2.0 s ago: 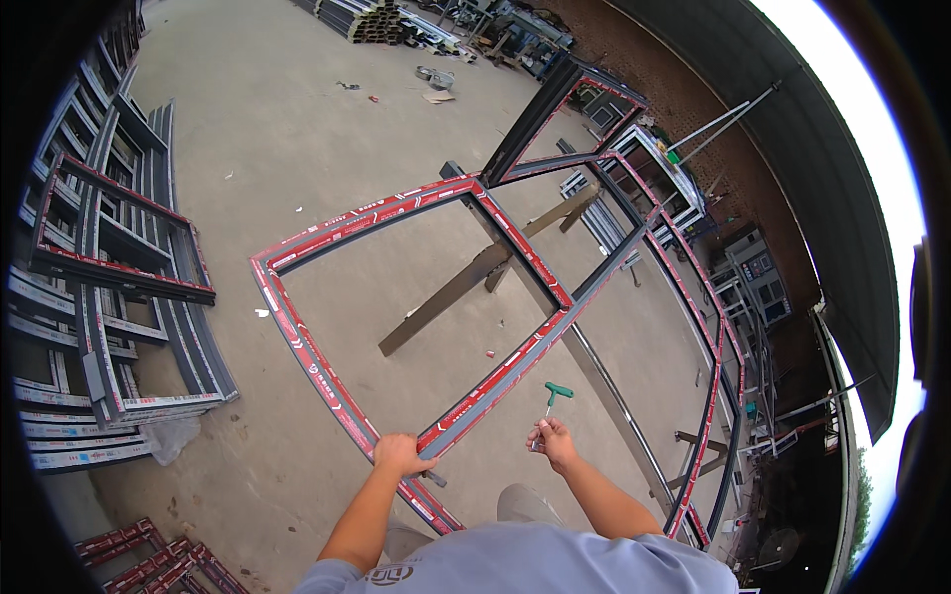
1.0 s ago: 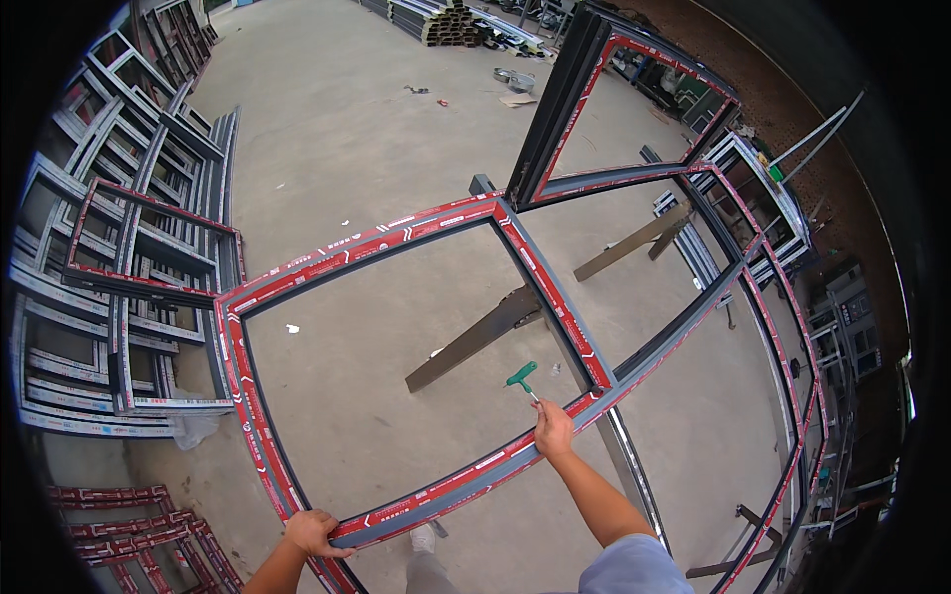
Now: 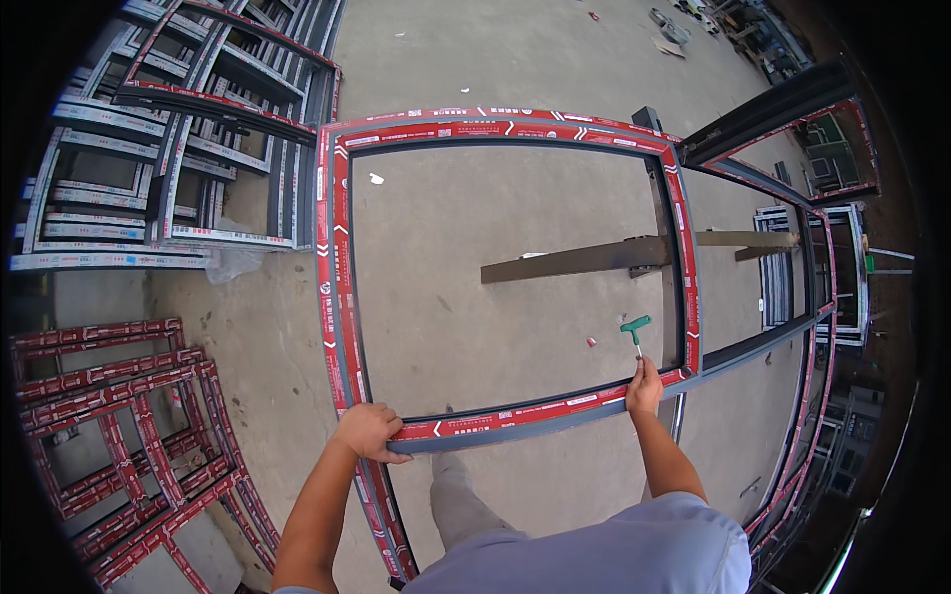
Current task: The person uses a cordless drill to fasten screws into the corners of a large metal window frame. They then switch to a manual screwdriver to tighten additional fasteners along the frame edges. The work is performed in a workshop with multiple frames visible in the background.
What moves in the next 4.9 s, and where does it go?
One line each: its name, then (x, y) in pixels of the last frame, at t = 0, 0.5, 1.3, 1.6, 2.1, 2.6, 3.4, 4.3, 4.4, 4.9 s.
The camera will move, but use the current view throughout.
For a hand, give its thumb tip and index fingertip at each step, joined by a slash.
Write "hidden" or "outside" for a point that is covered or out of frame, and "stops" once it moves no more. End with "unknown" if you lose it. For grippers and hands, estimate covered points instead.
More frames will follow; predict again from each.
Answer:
green T-handle hex key: (635, 330) (625, 314) (606, 436) (682, 444) (739, 453) (726, 436) (727, 333) stops
small silver metal fitting: hidden hidden hidden hidden (704, 473) (704, 437) (711, 353) stops
left hand: (407, 458)/(389, 432) (401, 450)/(376, 425) (551, 526)/(541, 519) (629, 502)/(624, 494) (700, 473)/(691, 473) (702, 432)/(693, 439) (708, 356)/(700, 358) stops
right hand: (641, 364)/(640, 359) (629, 351)/(629, 345) (585, 474)/(576, 463) (656, 480)/(650, 467) (716, 466)/(716, 459) (715, 439)/(710, 435) (717, 349)/(713, 346) stops

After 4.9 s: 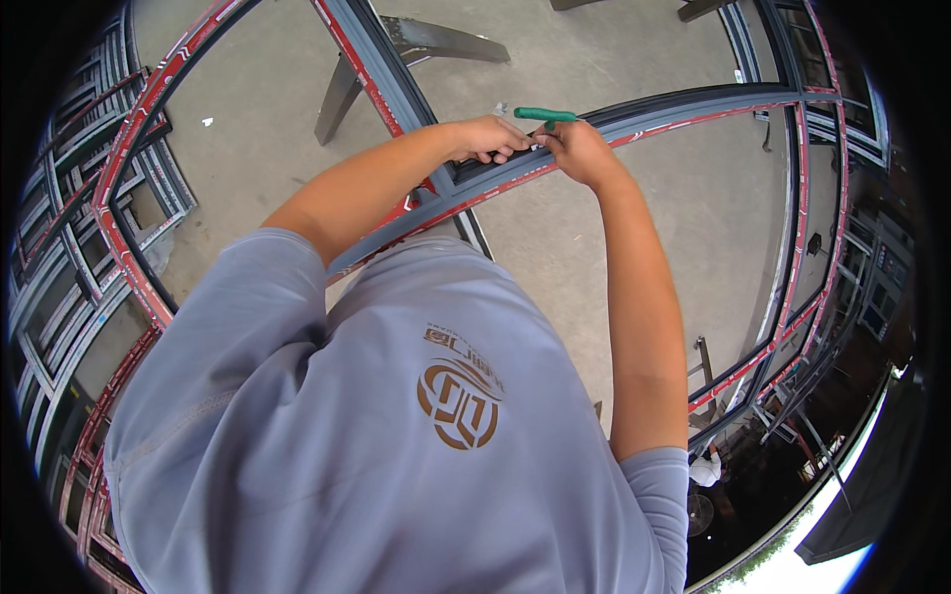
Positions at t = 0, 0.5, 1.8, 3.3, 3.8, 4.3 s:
green T-handle hex key: (545, 116) (554, 136) (563, 147) (620, 146) (626, 274) (611, 275)
small silver metal fitting: (533, 144) (534, 146) (531, 146) (554, 141) stops
left hand: (528, 146)/(529, 154) (524, 151)/(532, 154) (527, 166)/(539, 155) (540, 146)/(549, 145) (478, 161)/(477, 154) (411, 182)/(429, 162)
right hand: (543, 140)/(542, 136) (541, 145)/(547, 144) (543, 148)/(548, 144) (576, 145)/(582, 155) (590, 259)/(586, 262) (574, 265)/(574, 268)

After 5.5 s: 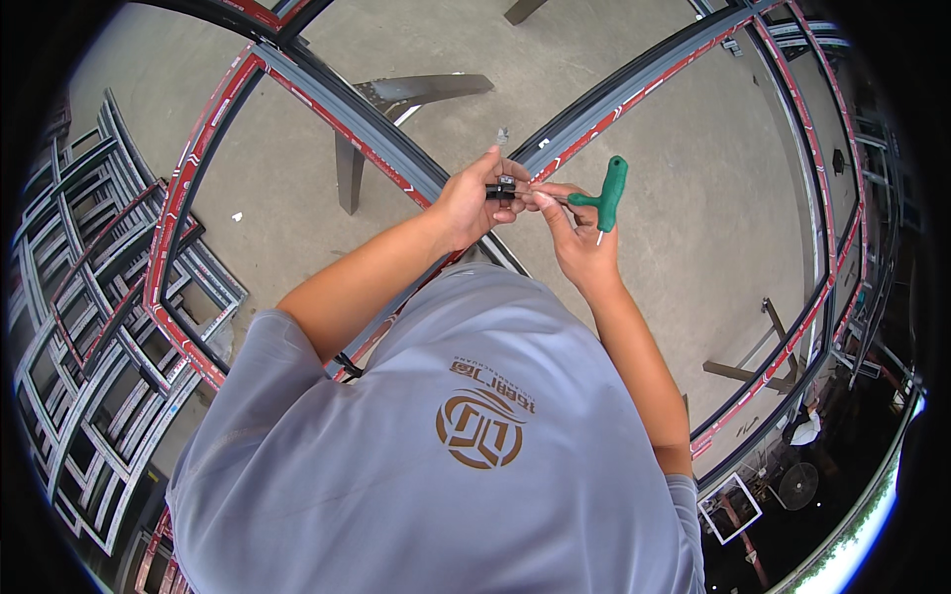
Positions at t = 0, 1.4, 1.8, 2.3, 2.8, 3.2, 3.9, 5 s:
green T-handle hex key: (603, 198) (623, 187) (640, 192) (598, 136) (532, 156) (502, 169) (487, 196) (474, 202)
small black corner block: (502, 190) (528, 199) (541, 203) (508, 178) (464, 181) (458, 197) (457, 198) hidden
left hand: (494, 144)/(528, 178) (537, 154)/(554, 198) (544, 164)/(558, 202) (513, 180)/(511, 174) (463, 193)/(470, 183) (448, 200)/(456, 196) (445, 200)/(451, 199) (428, 228)/(453, 195)
right hand: (538, 200)/(534, 191) (557, 204)/(551, 198) (592, 199)/(577, 196) (539, 157)/(532, 160) (516, 157)/(504, 161) (498, 146)/(488, 174) (470, 184)/(466, 196) (463, 200)/(466, 177)

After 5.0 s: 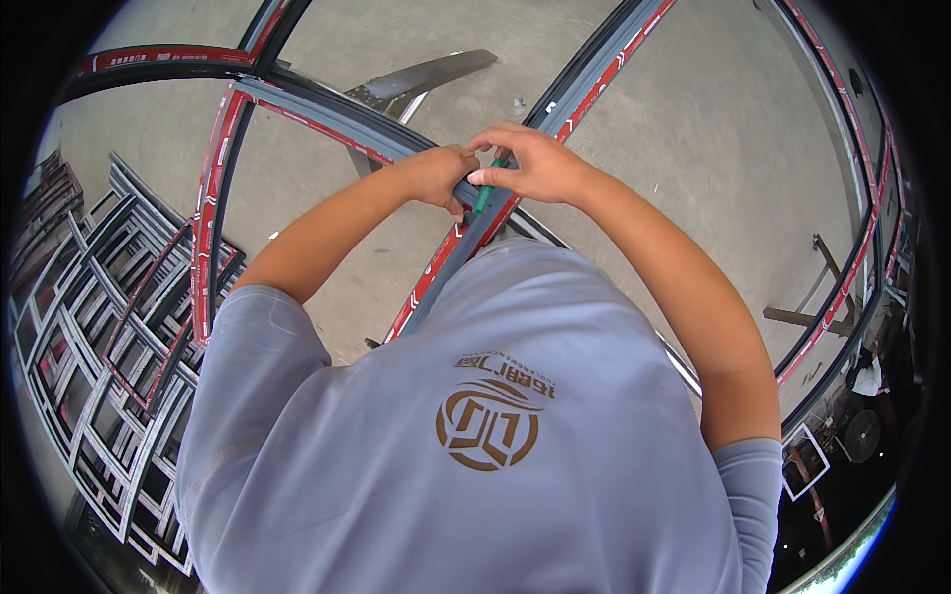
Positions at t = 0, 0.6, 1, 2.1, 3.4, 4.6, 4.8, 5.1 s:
green T-handle hex key: (489, 184) (461, 179) (486, 194) (488, 193) (508, 187) (501, 181) (479, 184) (490, 168)
left hand: (454, 217)/(472, 178) (457, 220)/(478, 174) (456, 222)/(473, 183) (463, 222)/(490, 177) (474, 218)/(495, 182) (464, 215)/(484, 178) stops
right hand: (475, 186)/(476, 160) (472, 185)/(474, 167) (471, 167)/(458, 164) (492, 201)/(487, 174) (525, 200)/(509, 171) (505, 166)/(488, 160) (501, 183)/(488, 168) (486, 159)/(474, 141)

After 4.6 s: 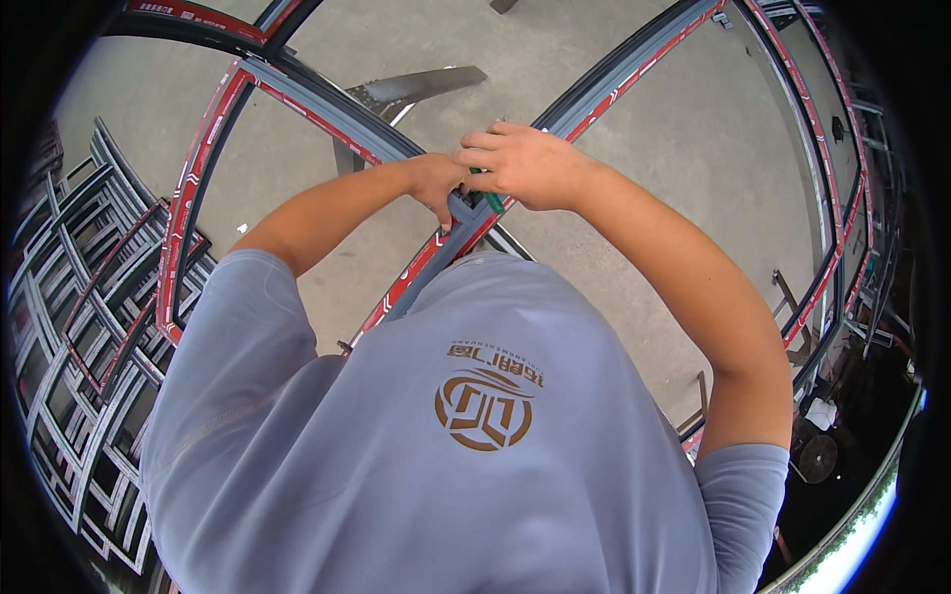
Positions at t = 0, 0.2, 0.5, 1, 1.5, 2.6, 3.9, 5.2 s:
green T-handle hex key: (490, 196) (467, 197) (479, 183) (472, 187) (486, 199) (502, 190) (504, 196) (486, 194)
right hand: (496, 183)/(481, 175) (488, 198)/(477, 183) (478, 173)/(467, 155) (480, 193)/(480, 167) (495, 195)/(478, 177) (485, 170)/(491, 144) (488, 169)/(490, 156) (472, 166)/(480, 173)

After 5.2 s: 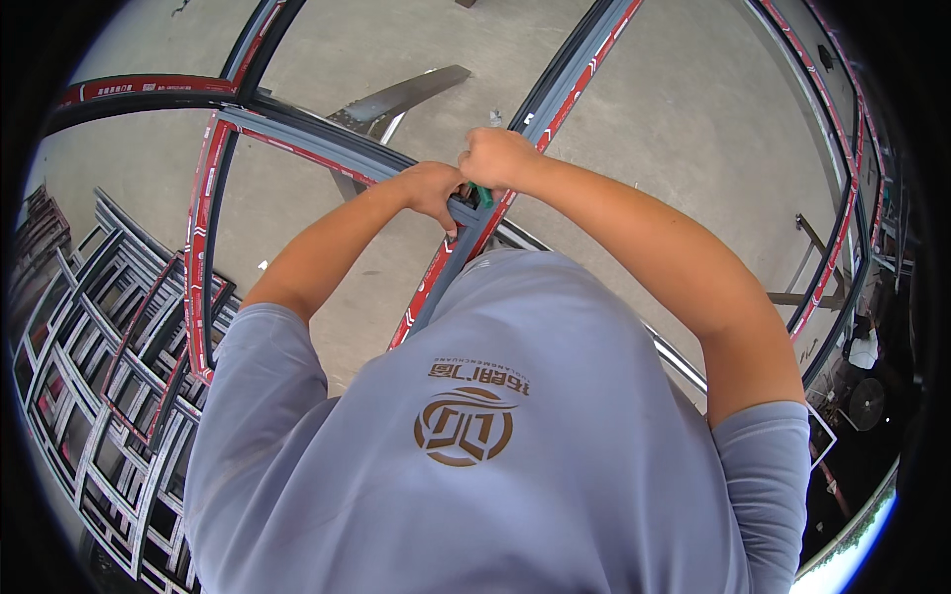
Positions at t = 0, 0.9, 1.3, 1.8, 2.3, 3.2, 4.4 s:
green T-handle hex key: (484, 193) (461, 164) (484, 194) (481, 190) (473, 176) (485, 200) (492, 185)
left hand: (448, 235)/(462, 196) (448, 236)/(460, 199) (449, 234)/(460, 197) (449, 235)/(466, 195) (447, 237)/(461, 197) (453, 243)/(462, 206) (487, 207)/(469, 198)
right hand: (464, 168)/(474, 172) (456, 179)/(490, 183) (485, 203)/(480, 177) (481, 184)/(460, 171) (474, 174)/(475, 159) (464, 174)/(469, 165) (494, 174)/(477, 163)

